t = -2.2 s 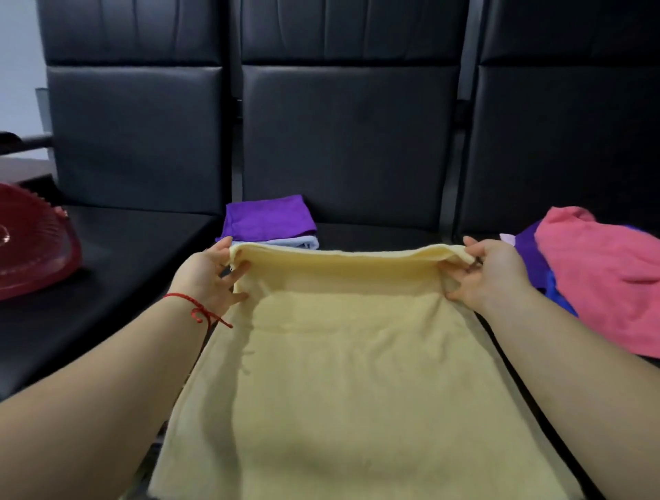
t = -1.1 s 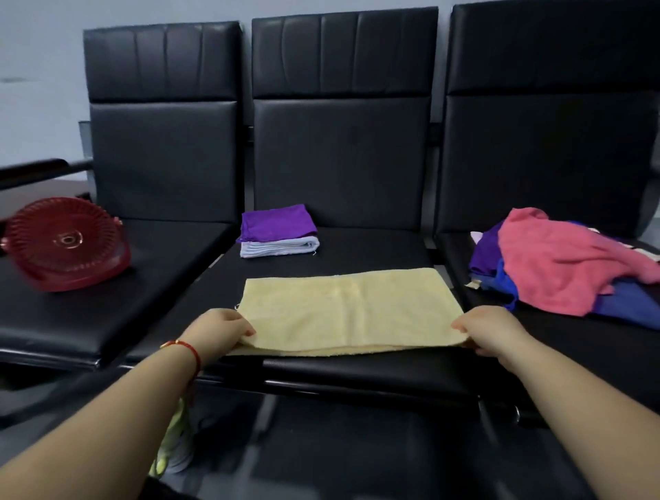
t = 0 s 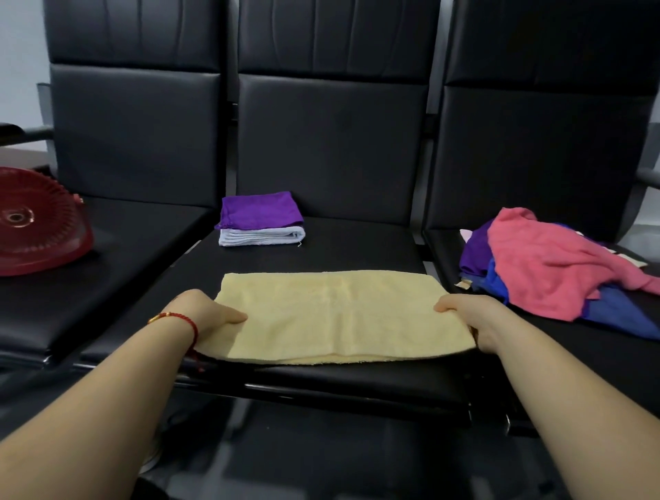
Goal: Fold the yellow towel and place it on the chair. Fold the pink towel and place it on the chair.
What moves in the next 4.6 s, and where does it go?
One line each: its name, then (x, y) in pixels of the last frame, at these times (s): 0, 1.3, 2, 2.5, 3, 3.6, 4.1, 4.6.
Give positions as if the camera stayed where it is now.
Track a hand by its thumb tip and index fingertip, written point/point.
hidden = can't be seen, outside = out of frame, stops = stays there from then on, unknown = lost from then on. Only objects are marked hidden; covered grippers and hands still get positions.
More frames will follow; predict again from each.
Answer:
yellow towel: (334, 315) (299, 338) (296, 324) (301, 267) (269, 211) (258, 215) stops
pink towel: (554, 262) (554, 262) (554, 262) (554, 262) (554, 262) (554, 262) (554, 262) (496, 270)
left hand: (244, 315)/(212, 321) (218, 304)/(216, 324) (228, 339)/(249, 298) (257, 266)/(255, 232) (236, 200)/(231, 180) (281, 214)/(281, 193) (485, 269)/(480, 247) (527, 302)/(528, 296)
right hand: (431, 313)/(435, 312) (241, 300)/(243, 292) (321, 311)/(325, 309) (315, 247)/(313, 217) (285, 188)/(286, 171) (297, 221)/(305, 205) (485, 281)/(494, 262) (554, 312)/(548, 297)

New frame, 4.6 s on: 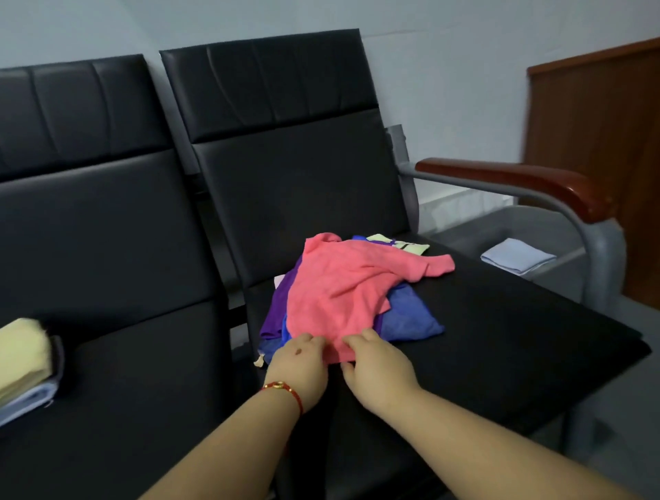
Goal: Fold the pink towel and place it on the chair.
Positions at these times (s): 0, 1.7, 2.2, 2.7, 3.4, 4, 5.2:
pink towel: (345, 289) (276, 428) (268, 427) (260, 426) outside outside (139, 495)
right hand: (344, 355)/(341, 335) (213, 402)/(253, 358) unknown

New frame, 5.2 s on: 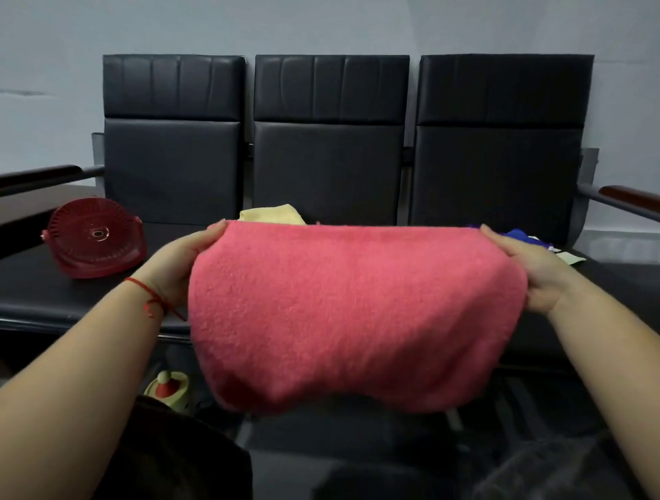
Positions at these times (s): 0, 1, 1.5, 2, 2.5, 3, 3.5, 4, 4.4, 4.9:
pink towel: (353, 312) (337, 354) (329, 315) (333, 317) (333, 306) (329, 305) (329, 285) (329, 283) (328, 284) (331, 278)
left hand: (239, 220)/(248, 243) (298, 293)/(272, 265) (299, 264)/(282, 252) (301, 264)/(287, 266) (274, 308)/(252, 288) (300, 317)/(276, 300) (305, 293)/(282, 274) (268, 304)/(236, 294) (259, 317)/(238, 324) (257, 282)/(256, 285)
right hand: (474, 228)/(461, 245) (357, 294)/(391, 267) (351, 260)/(366, 252) (347, 270)/(362, 261) (391, 321)/(405, 290) (367, 329)/(391, 300) (363, 298)/(383, 279) (399, 310)/(416, 305) (410, 321)/(422, 327) (412, 286)/(412, 286)

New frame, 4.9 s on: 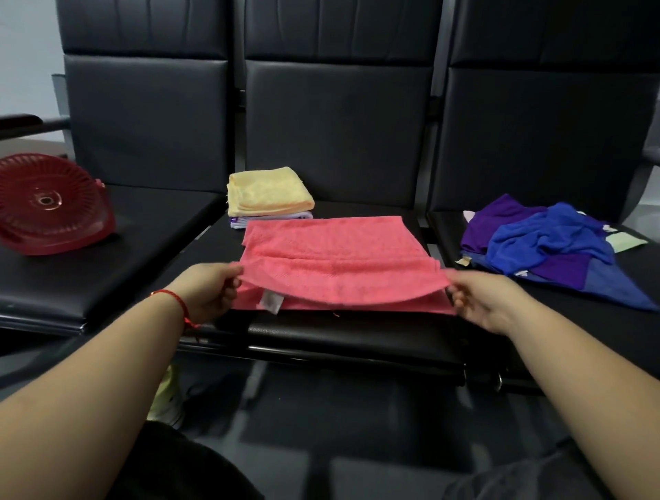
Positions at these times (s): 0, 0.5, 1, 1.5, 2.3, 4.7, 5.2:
pink towel: (338, 264) (334, 266) (335, 265) (337, 263) (364, 226) (331, 299) (328, 302)
left hand: (243, 267)/(241, 272) (242, 296)/(237, 302) (243, 301)/(236, 297) (230, 281)/(230, 284) (107, 65)/(108, 65) (205, 241)/(213, 244) (212, 338)/(207, 349)
right hand: (442, 275)/(442, 277) (441, 295)/(445, 299) (434, 304)/(444, 302) (454, 282)/(453, 283) unknown

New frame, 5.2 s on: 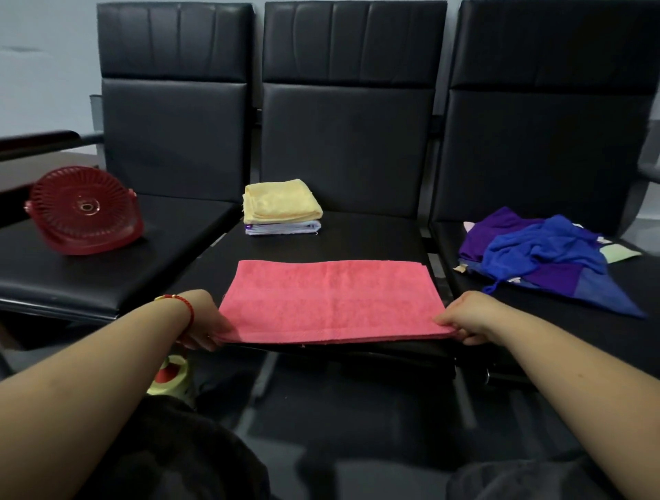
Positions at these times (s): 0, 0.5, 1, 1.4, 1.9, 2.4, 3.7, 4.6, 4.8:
pink towel: (333, 301) (335, 302) (332, 303) (323, 302) (290, 303) (291, 304) (294, 213) (285, 199) (280, 195)
left hand: (229, 330)/(224, 340) (238, 330)/(224, 328) (232, 305)/(228, 303) (240, 297)/(236, 273) (230, 284)/(244, 280) (225, 291)/(249, 276) (255, 199)/(261, 184) (277, 197)/(277, 180) (337, 218)/(337, 200)
right hand: (437, 325)/(444, 327) (426, 309)/(436, 315) (416, 289)/(423, 289) (387, 239)/(389, 239) (232, 301)/(217, 295) (309, 293)/(332, 293) (317, 188)/(305, 176) (309, 199)/(315, 186) (345, 216)/(351, 201)

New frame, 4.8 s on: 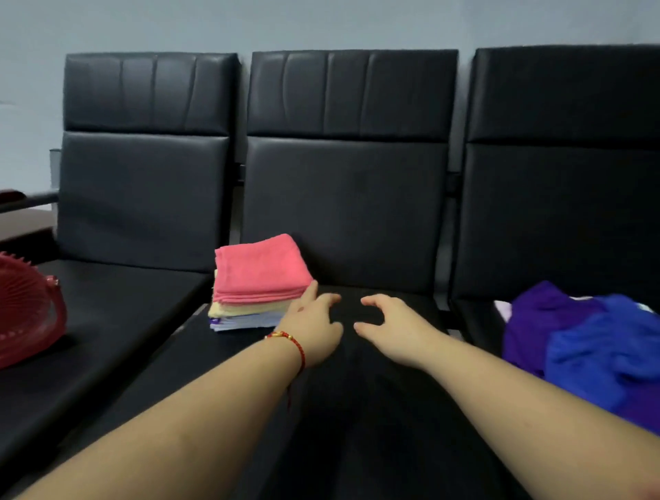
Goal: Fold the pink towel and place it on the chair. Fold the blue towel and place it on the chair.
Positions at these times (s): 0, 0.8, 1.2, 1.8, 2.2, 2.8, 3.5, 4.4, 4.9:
blue towel: (603, 350) (603, 350) (609, 354) (588, 382) (524, 445) (429, 456) (367, 497) outside (370, 477)
left hand: (339, 320)/(340, 289) (611, 451)/(590, 406) (604, 445)/(604, 446) (444, 430)/(471, 447) (357, 446)/(373, 443) (293, 424)/(296, 422) (218, 420)/(237, 460) (214, 412)/(208, 443) (244, 362)/(253, 358)
right hand: (352, 320)/(359, 292) (619, 455)/(611, 409) (627, 459)/(614, 407) (648, 455)/(634, 420) (485, 424)/(470, 434) (469, 490)/(488, 495) (469, 476)/(459, 483) (497, 437)/(518, 476) (496, 364)/(483, 362)

